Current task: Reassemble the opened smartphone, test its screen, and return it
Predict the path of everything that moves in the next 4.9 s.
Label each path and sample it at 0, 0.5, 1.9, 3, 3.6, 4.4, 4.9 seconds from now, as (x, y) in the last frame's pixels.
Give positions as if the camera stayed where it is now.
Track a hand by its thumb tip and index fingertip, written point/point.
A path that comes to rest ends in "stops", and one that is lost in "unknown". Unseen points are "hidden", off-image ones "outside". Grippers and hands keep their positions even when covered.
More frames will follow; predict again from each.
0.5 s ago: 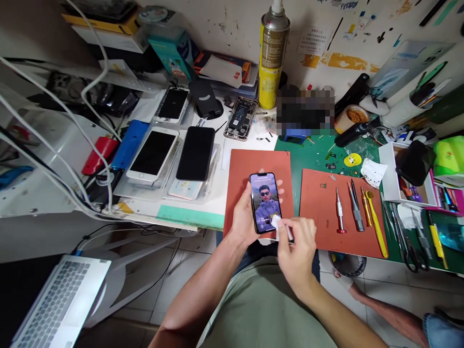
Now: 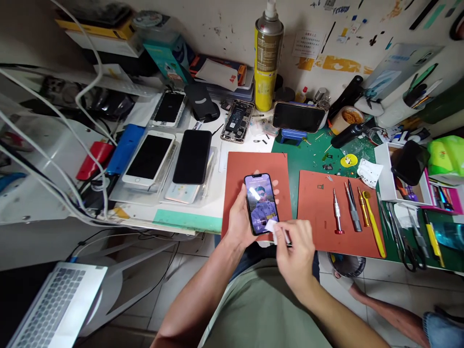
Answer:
green smartphone: (261, 203) (266, 212) (268, 222) (270, 220) (267, 215) (269, 228) (245, 232)
small white cleaning wipe: (271, 225) (256, 220) (394, 199) (377, 198) stops
left hand: (247, 182)/(260, 172) (255, 189)/(269, 179) (249, 192)/(268, 183) (245, 194)/(256, 180) (265, 194)/(251, 179) (263, 203)/(263, 179) (236, 202)/(251, 180)
right hand: (274, 231)/(268, 233) (273, 215)/(265, 219) (412, 209)/(416, 202) (282, 251)/(278, 242) (286, 247)/(280, 238) (322, 214)/(311, 216) (371, 209)/(364, 199)

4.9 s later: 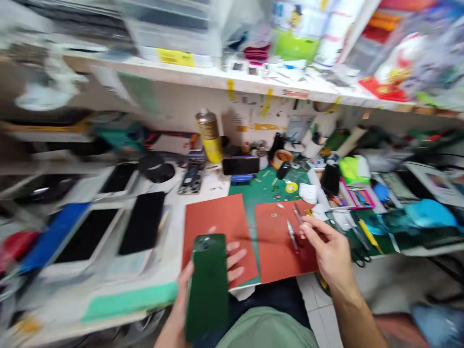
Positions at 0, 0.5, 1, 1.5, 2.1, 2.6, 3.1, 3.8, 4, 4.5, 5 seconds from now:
green smartphone: (208, 286) (215, 256) (226, 255) (233, 244) (241, 240) (242, 242) (230, 234) (235, 234) (236, 234) (240, 230) (241, 231)
left hand: (193, 256)/(213, 228) (208, 244)/(216, 222) (212, 233)/(220, 222) (216, 231)/(213, 222) (228, 226)/(226, 216) (248, 247)/(242, 220) (243, 234)/(223, 209) (242, 237)/(224, 210) (241, 238)/(226, 210) (238, 231)/(239, 212) (242, 228)/(243, 221)
right hand: (305, 227)/(304, 219) (389, 199)/(388, 192) (319, 234)/(314, 222) (254, 264)/(246, 261) (257, 265)/(250, 260) (244, 242)/(240, 248) (278, 197)/(274, 199) (270, 205)/(267, 210) (263, 211)/(262, 209) (262, 225)/(254, 220) (257, 226)/(250, 219)

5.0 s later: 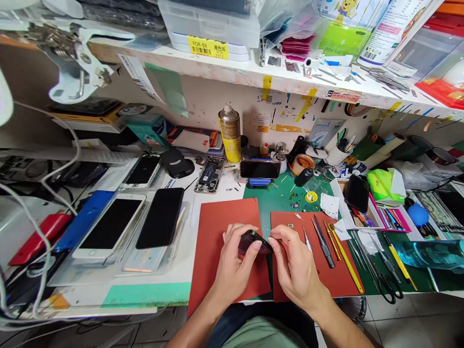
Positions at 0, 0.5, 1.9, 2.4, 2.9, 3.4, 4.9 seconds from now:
left hand: (256, 240)/(257, 231) (258, 240)/(259, 234) (247, 234)/(246, 224) (247, 234)/(247, 225) (254, 235)/(255, 226) (259, 237)/(260, 229) unknown
right hand: (275, 242)/(268, 235) (275, 244)/(265, 239) (291, 203)/(286, 205) (278, 202)/(282, 198) (282, 226)/(277, 222) (271, 235)/(261, 228) (376, 255)/(371, 251)

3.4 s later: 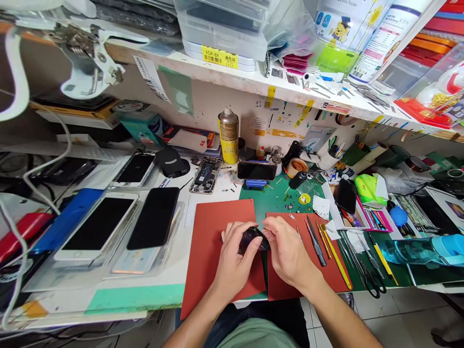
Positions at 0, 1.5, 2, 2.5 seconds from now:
green smartphone: (254, 240) hidden hidden (238, 233)
gray-handled precision screwdriver: (372, 259) (372, 259) (379, 265) (440, 283)
right hand: (269, 233)/(259, 226) (363, 252)/(358, 249) (371, 256)/(376, 255) (448, 285)/(423, 280)

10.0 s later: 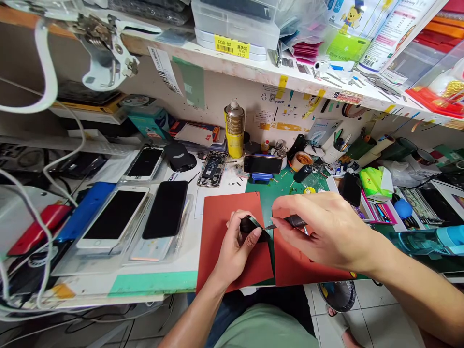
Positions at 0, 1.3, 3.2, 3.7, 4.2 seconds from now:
gray-handled precision screwdriver: (290, 222) (301, 216) (289, 218) stops
right hand: (281, 218)/(277, 220) (292, 214)/(292, 210) (282, 217)/(277, 216) stops

